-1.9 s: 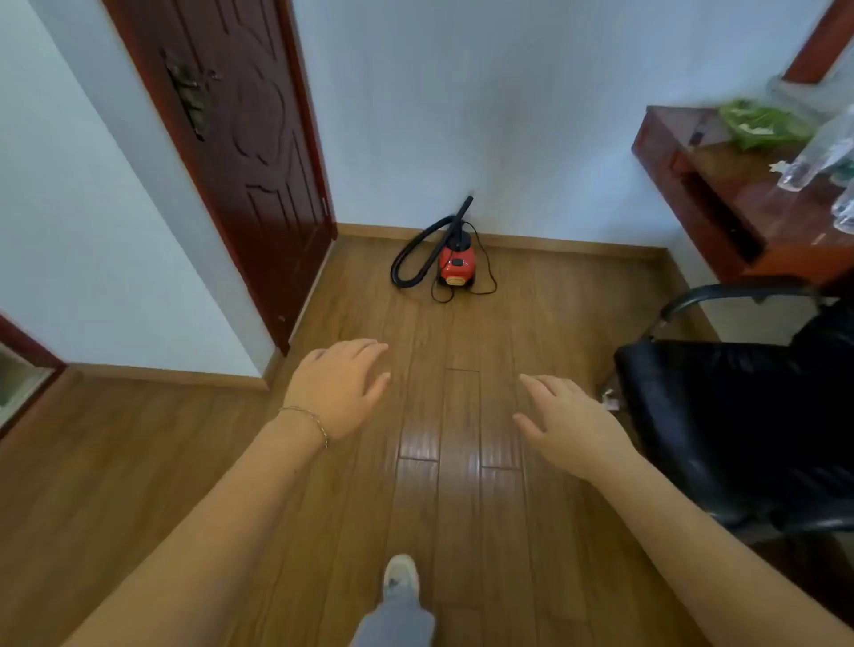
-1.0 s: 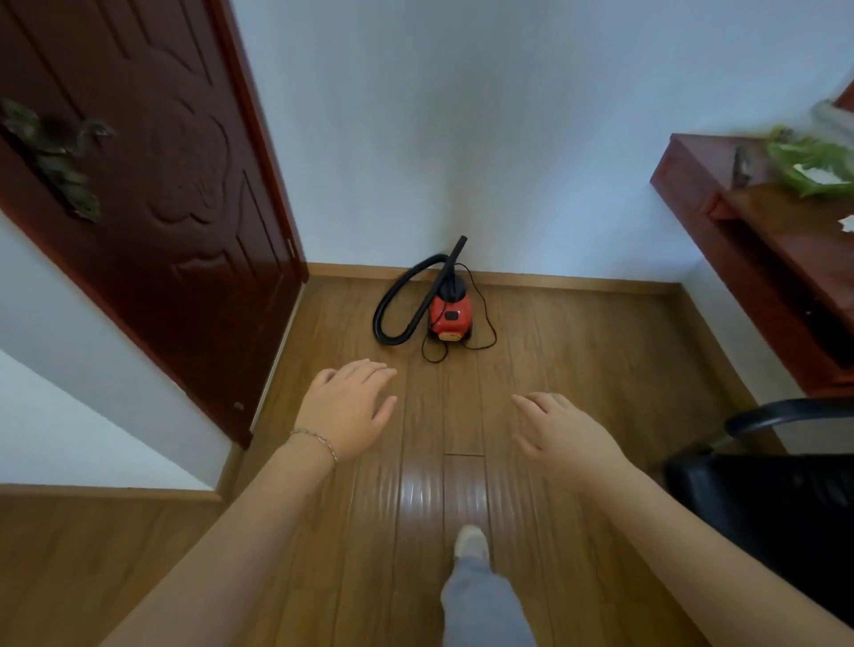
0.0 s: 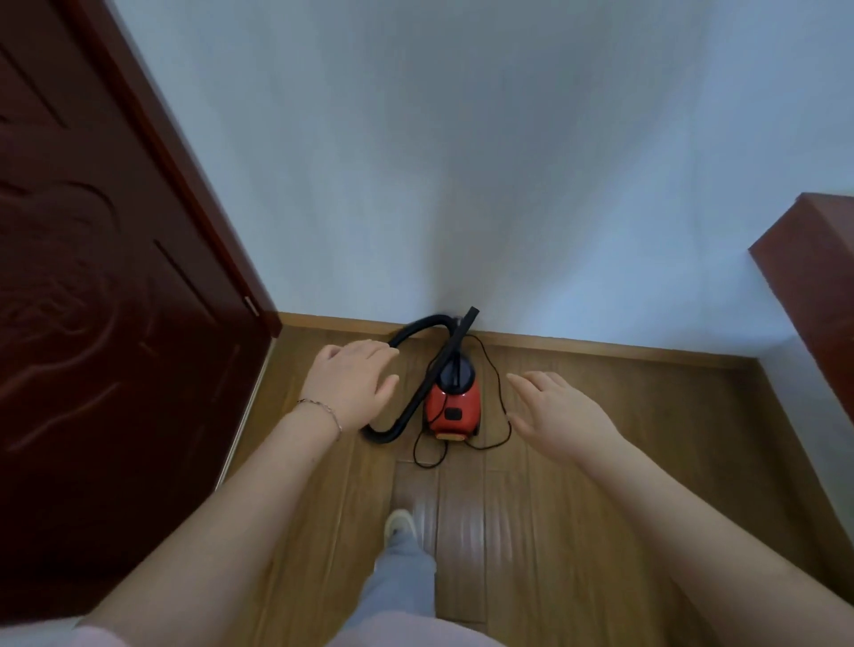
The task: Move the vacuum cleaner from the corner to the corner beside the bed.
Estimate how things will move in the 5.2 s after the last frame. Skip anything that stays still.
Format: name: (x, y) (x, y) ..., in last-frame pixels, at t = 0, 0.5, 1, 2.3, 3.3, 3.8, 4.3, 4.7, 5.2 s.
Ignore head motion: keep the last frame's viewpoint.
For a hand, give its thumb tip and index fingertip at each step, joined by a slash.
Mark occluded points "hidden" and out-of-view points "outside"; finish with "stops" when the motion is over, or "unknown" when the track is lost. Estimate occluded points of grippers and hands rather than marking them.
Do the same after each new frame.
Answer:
red and black vacuum cleaner: (454, 400) (454, 400) (454, 400) (450, 400) (451, 399) (457, 368) (428, 346) (412, 417) outside
black vacuum wand with hose: (446, 355) (446, 355) (446, 355) (452, 346) (447, 324) (438, 261) (378, 217) (276, 318) outside
left hand: (396, 370)/(398, 345) (415, 289)/(419, 279) (437, 344)/(437, 338) (433, 376)/(429, 384) (438, 356)/(439, 361) (428, 302)/(432, 315) (381, 278)/(386, 293) (325, 392)/(338, 399) outside
right hand: (505, 404)/(504, 364) (481, 322)/(486, 299) (462, 367)/(464, 352) (455, 369)/(450, 376) (455, 365)/(450, 373) (455, 314)/(452, 326) (415, 286)/(415, 301) (362, 370)/(371, 388) outside

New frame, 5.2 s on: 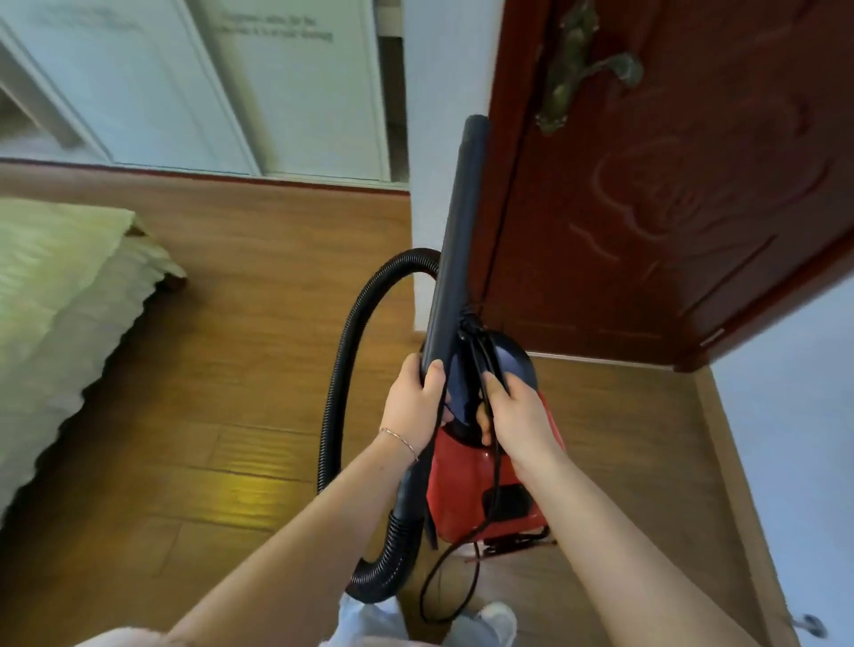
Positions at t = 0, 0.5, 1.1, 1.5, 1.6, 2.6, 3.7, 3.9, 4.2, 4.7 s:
red and black vacuum cleaner: (483, 450) (254, 405) (126, 310) (97, 231) (95, 214) (86, 95) (10, 22) outside outside outside
black vacuum wand with hose: (452, 267) (178, 242) (28, 192) (7, 123) (4, 110) (28, 22) outside outside outside outside
left hand: (437, 359)/(443, 373) (193, 331)/(208, 339) (60, 259)/(74, 264) (37, 186)/(52, 194) (36, 173)/(50, 181) (47, 65)/(59, 74) outside outside outside outside
right hand: (485, 373)/(474, 393) (252, 331)/(239, 352) (113, 257)/(106, 277) (83, 187)/(72, 202) (80, 173)/(70, 186) (75, 65)/(68, 73) outside outside outside outside

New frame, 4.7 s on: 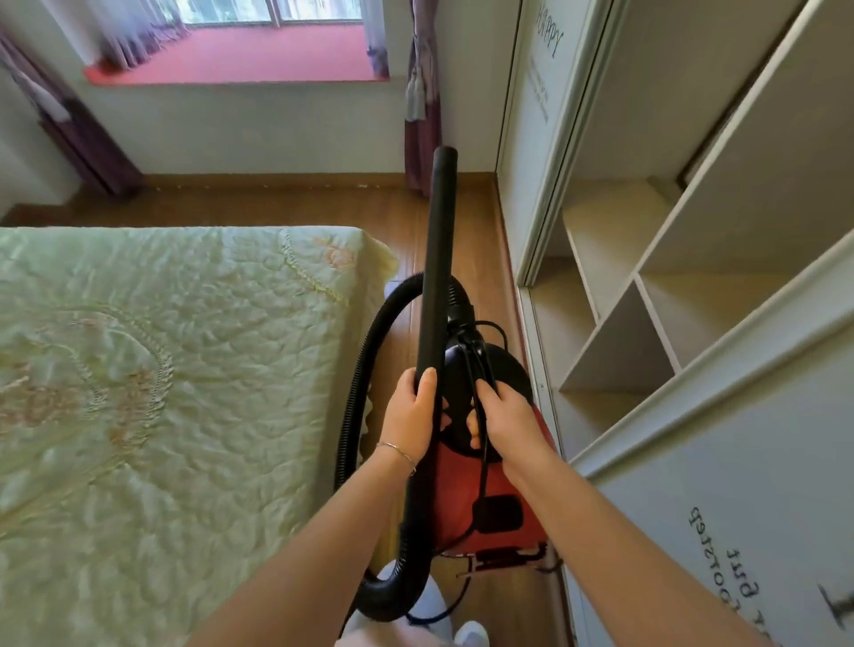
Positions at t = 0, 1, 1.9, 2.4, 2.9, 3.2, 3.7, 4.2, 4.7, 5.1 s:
red and black vacuum cleaner: (482, 458) (456, 190) (418, 102) (366, 69) (324, 61) (294, 57) (221, 59) (155, 65) (81, 63) (28, 73)
black vacuum wand with hose: (435, 283) (433, 105) (380, 44) (319, 20) (263, 30) (226, 28) (145, 36) (74, 41) outside outside
left hand: (432, 369)/(442, 377) (430, 152)/(435, 161) (389, 79)/(394, 84) (334, 52)/(339, 59) (288, 53)/(293, 59) (256, 49)/(263, 60) (180, 56)/(190, 65) (112, 61)/(122, 68) (35, 59)/(46, 65) outside
right hand: (477, 379)/(463, 398) (456, 154)/(447, 159) (409, 79)/(406, 85) (352, 50)/(350, 55) (302, 48)/(304, 53) (270, 43)/(274, 46) (194, 46)/(198, 49) (127, 55)/(133, 57) (52, 57)/(59, 57) outside/(4, 68)

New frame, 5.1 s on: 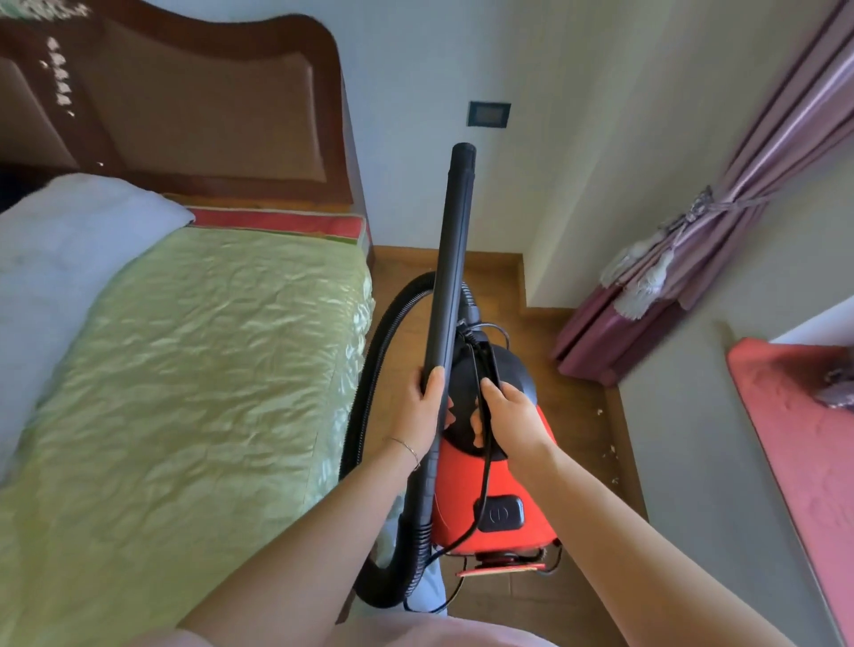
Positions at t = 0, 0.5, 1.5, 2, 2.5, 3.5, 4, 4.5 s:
red and black vacuum cleaner: (484, 459) (452, 300) (474, 218) (473, 224) (491, 239) (483, 271) (469, 293) (464, 299)
black vacuum wand with hose: (448, 280) (436, 154) (465, 119) (482, 129) (519, 149) (489, 200) (474, 228) (465, 239)
left hand: (438, 366)/(447, 385) (421, 225)/(426, 238) (452, 171)/(455, 178) (459, 176)/(462, 183) (486, 188)/(486, 196) (471, 229)/(470, 237) (461, 257)/(463, 262) (452, 267)/(454, 272)
right hand: (484, 379)/(477, 402) (459, 241)/(451, 257) (482, 174)/(475, 183) (489, 181)/(479, 188) (508, 198)/(498, 202) (491, 238)/(482, 244) (475, 268)/(468, 274) (469, 276)/(463, 284)

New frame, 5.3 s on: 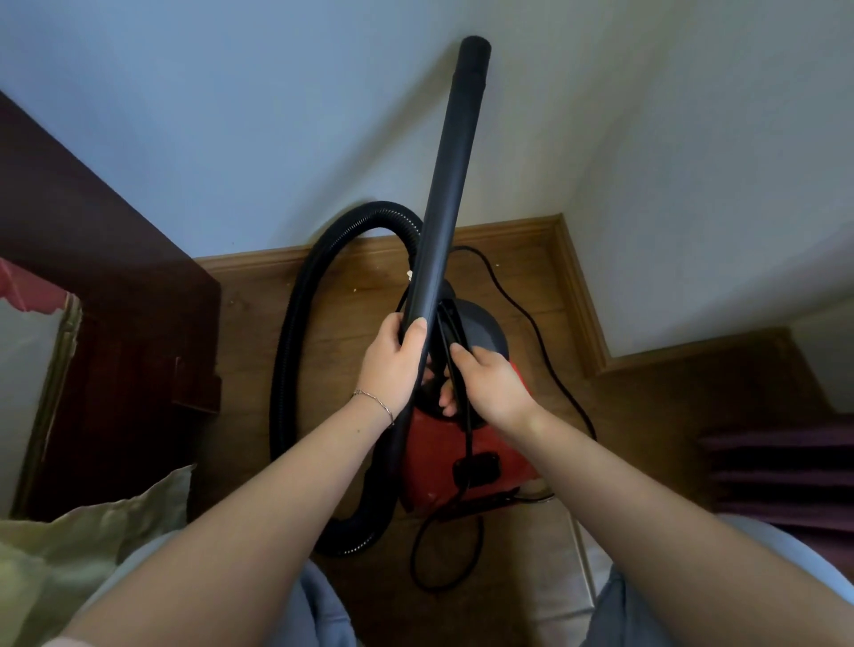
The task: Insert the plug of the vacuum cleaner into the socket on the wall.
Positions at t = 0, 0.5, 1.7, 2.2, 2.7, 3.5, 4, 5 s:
black vacuum wand with hose: (440, 213) (450, 220) (432, 260) (410, 266) stops
black power plug with cord: (446, 299) hidden (448, 294) (448, 294) (448, 294) (431, 273) (490, 126) outside
left hand: (421, 317)/(424, 333) (421, 327)/(424, 340) (407, 318)/(393, 287) (450, 385)/(444, 349) (460, 379)/(446, 343) (465, 339)/(436, 315) (504, 320)/(533, 330) outside
right hand: (452, 342)/(437, 370) (448, 327)/(446, 283) (498, 327)/(495, 284) (551, 425)/(549, 370) (470, 311)/(464, 282) (430, 278)/(435, 284) (484, 149)/(493, 153) outside

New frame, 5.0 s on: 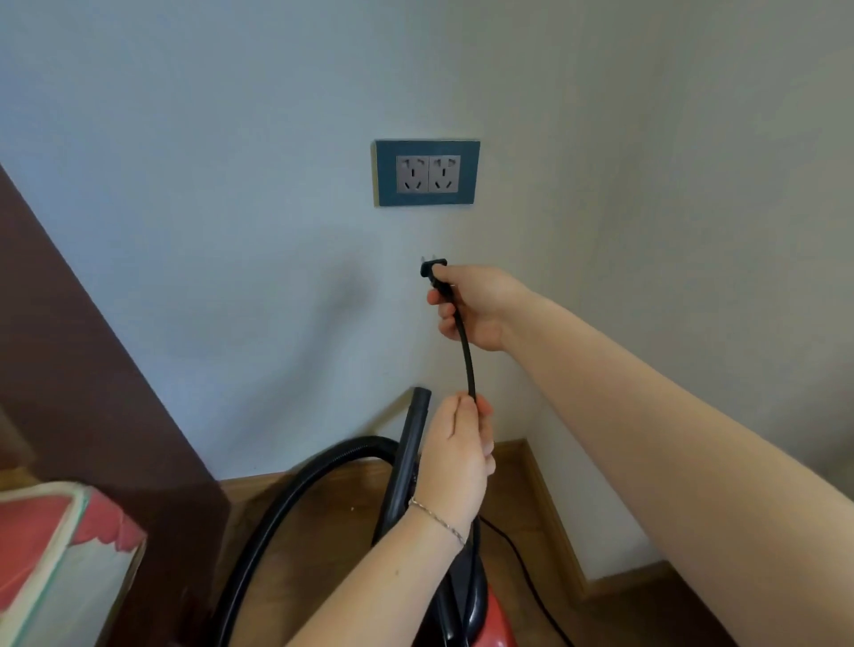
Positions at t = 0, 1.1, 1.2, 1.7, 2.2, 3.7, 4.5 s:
black power plug with cord: (436, 273) (418, 185) (419, 187) (419, 179) stops
left hand: (471, 396)/(494, 414) (412, 306)/(437, 304) (413, 306)/(438, 306) (426, 300)/(452, 302) (410, 308)/(435, 305) (417, 298)/(431, 300) (414, 290)/(430, 303)
right hand: (433, 274)/(428, 283) (418, 190)/(410, 195) (419, 190)/(412, 194) (425, 186)/(413, 188) (415, 182)/(406, 196) (410, 179)/(404, 186) (411, 184)/(405, 184)

